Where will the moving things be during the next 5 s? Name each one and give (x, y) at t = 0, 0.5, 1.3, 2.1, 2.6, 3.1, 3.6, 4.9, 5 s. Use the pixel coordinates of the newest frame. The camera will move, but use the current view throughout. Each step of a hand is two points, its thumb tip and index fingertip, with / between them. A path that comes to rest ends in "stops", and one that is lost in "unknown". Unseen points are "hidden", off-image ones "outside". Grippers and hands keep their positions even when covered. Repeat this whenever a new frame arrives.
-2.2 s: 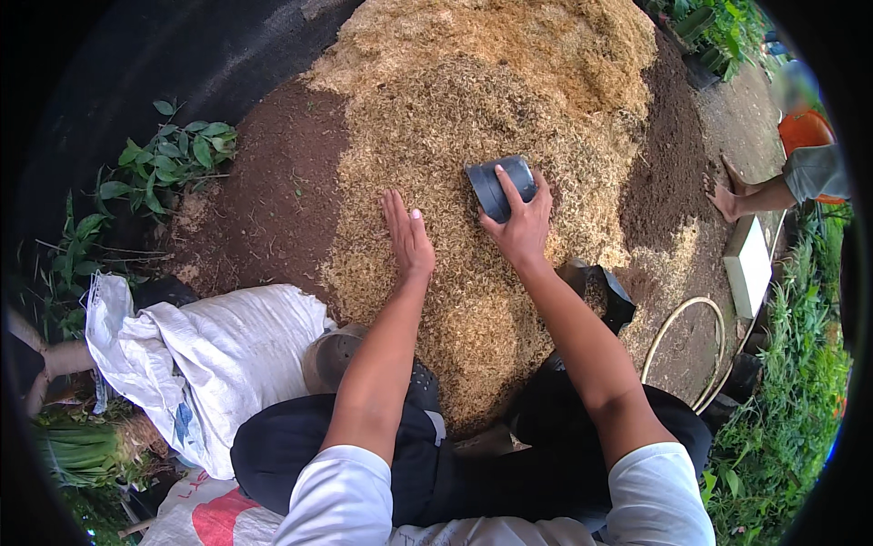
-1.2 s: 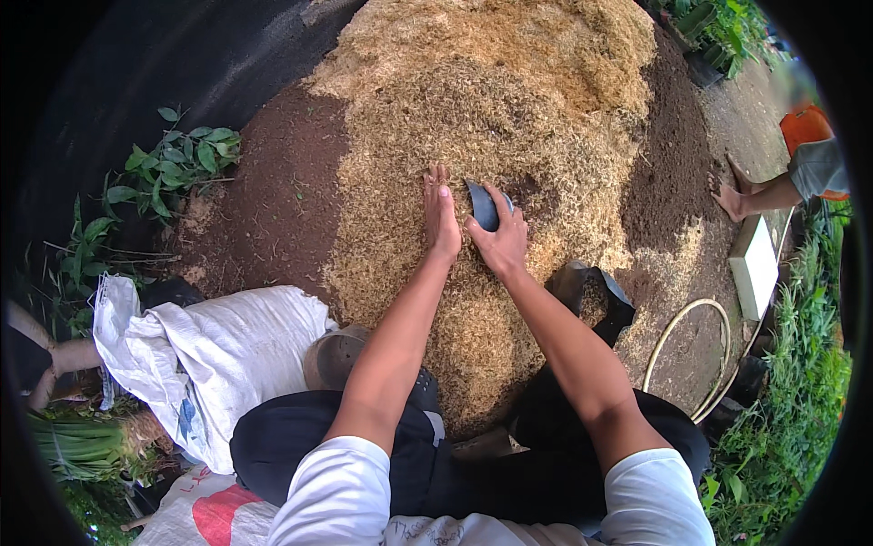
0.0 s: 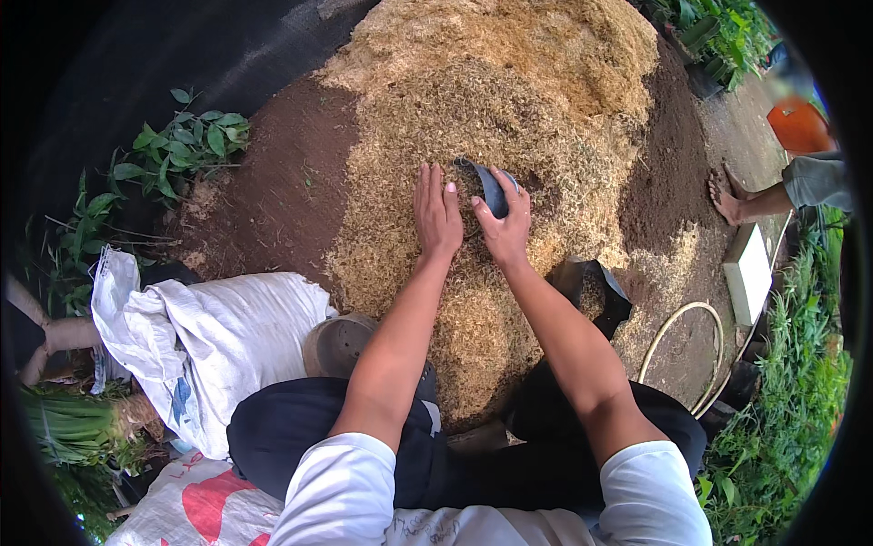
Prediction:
dark gray plastic pot: (487, 188) (590, 172) (636, 295) (616, 302) (609, 299) (606, 239) (492, 188) (470, 195) (462, 201)
black plastic planting bag: (595, 295) (595, 295) (601, 306) (584, 299) (575, 301) (584, 299) stops
left hand: (452, 184)/(437, 163) (535, 161)/(522, 130) (575, 278)/(577, 246) (565, 279)/(574, 250) (552, 293)/(564, 252) (505, 235)/(504, 214) (409, 222)/(401, 201) (419, 203)/(409, 182) (423, 205)/(414, 180)
right hand: (474, 201)/(495, 171) (618, 176)/(602, 158) (616, 314)/(646, 279) (594, 333)/(612, 300) (592, 333)/(605, 302) (608, 265)/(629, 204) (480, 207)/(490, 160) (449, 213)/(465, 176) (446, 218)/(461, 181)

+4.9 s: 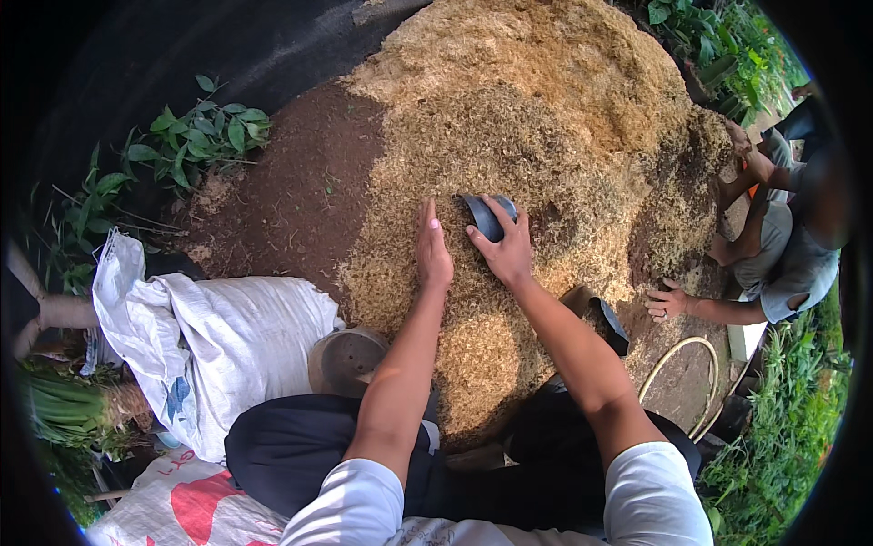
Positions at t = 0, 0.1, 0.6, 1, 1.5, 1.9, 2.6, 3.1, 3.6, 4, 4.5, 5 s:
dark gray plastic pot: (490, 216) (481, 221) (457, 221) (444, 230) (572, 237) (630, 325) (629, 328) (631, 325) (614, 240) (521, 143) (504, 172) (485, 211)
black plastic planting bag: (600, 318) (600, 318) (600, 318) (600, 318) (600, 318) (592, 334) (595, 337) (592, 331) (582, 335) stops
left hand: (439, 219)/(429, 196) (443, 221)/(435, 195) (423, 216)/(408, 192) (403, 215)/(393, 196) (502, 254)/(487, 248) (576, 325)/(555, 300) (586, 296)/(574, 297) (585, 293)/(572, 297) (469, 257)/(466, 245) (442, 267)/(408, 250) (431, 234)/(411, 216) (436, 228)/(426, 206)
right hand: (468, 232)/(486, 197) (464, 236)/(482, 201) (444, 234)/(460, 201) (452, 220)/(455, 200) (600, 235)/(594, 219) (644, 330)/(658, 297) (603, 356)/(626, 323) (604, 358)/(621, 329) (600, 285)/(610, 235) (513, 178)/(511, 131) (500, 208)/(495, 162) (474, 234)/(485, 193)

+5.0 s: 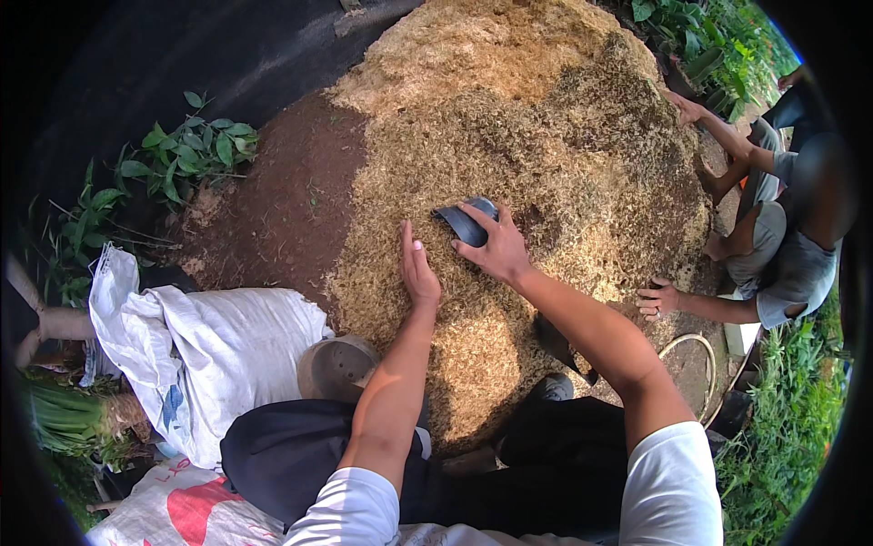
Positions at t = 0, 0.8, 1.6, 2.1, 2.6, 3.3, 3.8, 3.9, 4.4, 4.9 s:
dark gray plastic pot: (467, 221) (449, 218) (581, 266) (623, 325) (613, 325) (630, 319) (624, 321) (617, 326) (600, 279) (500, 229)
black plastic planting bag: (561, 347) (561, 347) (561, 347) (581, 336) (576, 337) (580, 333) (578, 332) (572, 332) (578, 321) (578, 321)
left hand: (419, 240)/(409, 218) (419, 220)/(397, 201) (533, 285)/(516, 267) (559, 334)/(546, 294) (558, 320)/(551, 297) (560, 316)/(558, 299) (557, 315)/(558, 294) (555, 315)/(557, 293) (533, 294)/(536, 274) (427, 259)/(405, 239)
right hand: (456, 244)/(467, 202) (441, 226)/(461, 199) (612, 265)/(610, 236) (603, 353)/(626, 316) (601, 359)/(613, 329) (611, 354)/(628, 323) (605, 356)/(621, 323) (604, 358)/(620, 326) (593, 324)/(602, 275) (487, 255)/(494, 216)

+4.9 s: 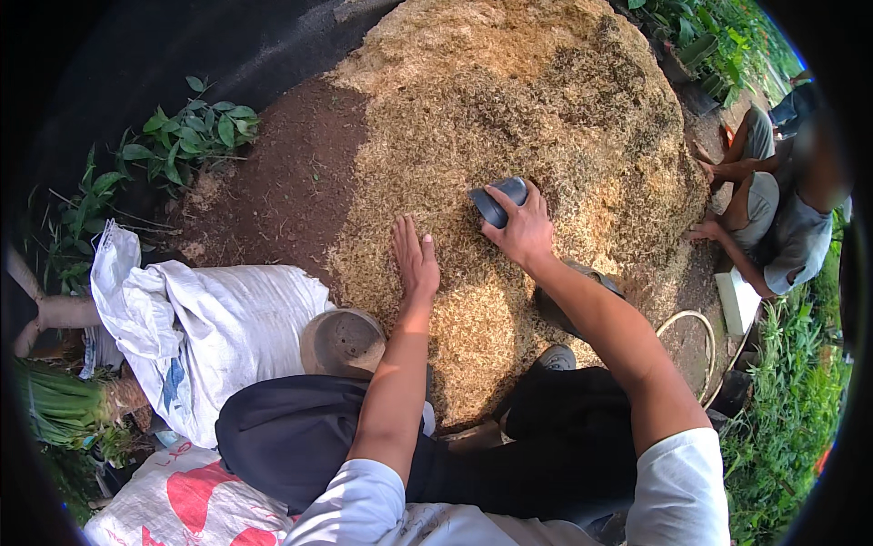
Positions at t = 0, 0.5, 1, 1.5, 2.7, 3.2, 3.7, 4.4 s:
dark gray plastic pot: (499, 201) (469, 199) (461, 198) (447, 209) (451, 201) (530, 203) (634, 292) (617, 291)
left hand: (428, 233)/(406, 214) (421, 225)/(412, 205) (418, 203)/(407, 186) (417, 206)/(407, 179) (414, 202)/(405, 184) (461, 211)/(459, 203) (556, 300)/(538, 309) (551, 289)/(538, 304)
right hand: (487, 226)/(494, 188) (453, 221)/(462, 184) (445, 220)/(455, 180) (437, 216)/(454, 184) (441, 213)/(454, 177) (563, 202)/(559, 180) (617, 321)/(640, 285) (611, 329)/(621, 299)

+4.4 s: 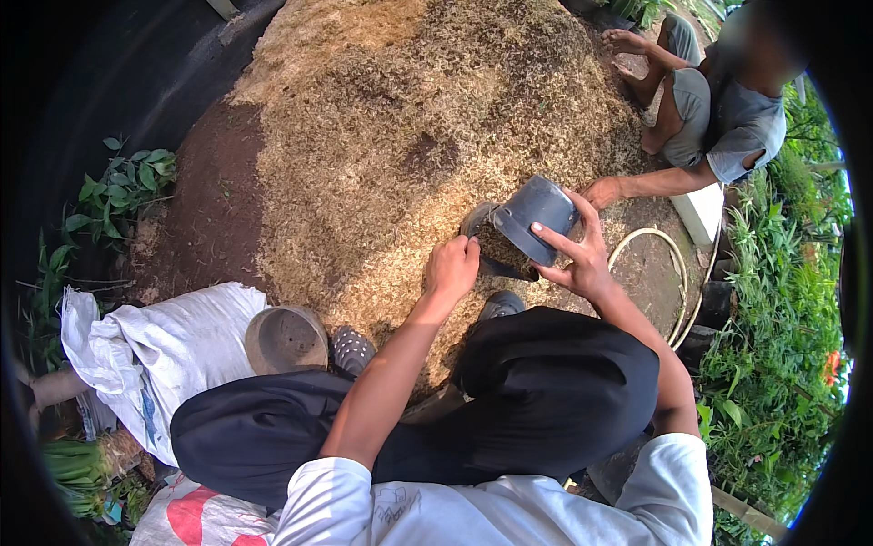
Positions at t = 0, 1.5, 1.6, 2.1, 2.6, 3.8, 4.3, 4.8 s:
dark gray plastic pot: (535, 220) (362, 171) stops
black plastic planting bag: (498, 243) (499, 244) (495, 238) (368, 239) (359, 244) (346, 235) (355, 237) (359, 225)
left hand: (472, 237)/(465, 256) (461, 231)/(455, 245) (453, 221)/(449, 240) (326, 256)/(323, 276) (333, 274)/(327, 288) (309, 214)/(285, 204) (305, 241)/(297, 246) (319, 205)/(311, 215)
right hand: (541, 261)/(537, 226) (537, 230)/(546, 242) (539, 218)/(546, 232) (405, 187)/(430, 198) (378, 206)/(401, 209) (383, 234)/(433, 234) (398, 210)/(428, 216) (403, 225)/(433, 229)

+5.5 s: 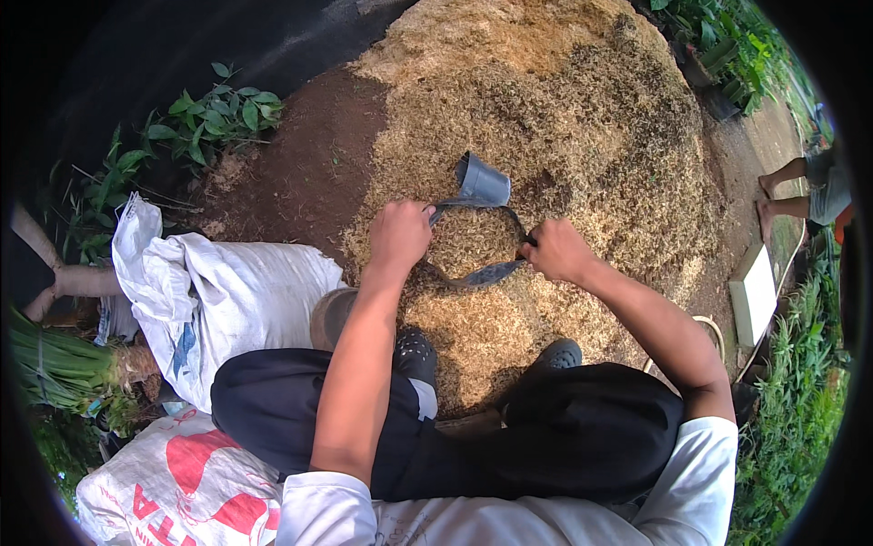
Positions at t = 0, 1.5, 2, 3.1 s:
black plastic planting bag: (473, 243) (587, 309) stops
left hand: (429, 212)/(423, 216) (554, 319)/(531, 322) (555, 302)/(544, 306) (563, 331)/(548, 345)
right hand: (522, 245)/(540, 254) (613, 277)/(626, 284) (629, 307)/(632, 315) (620, 292)/(624, 302)

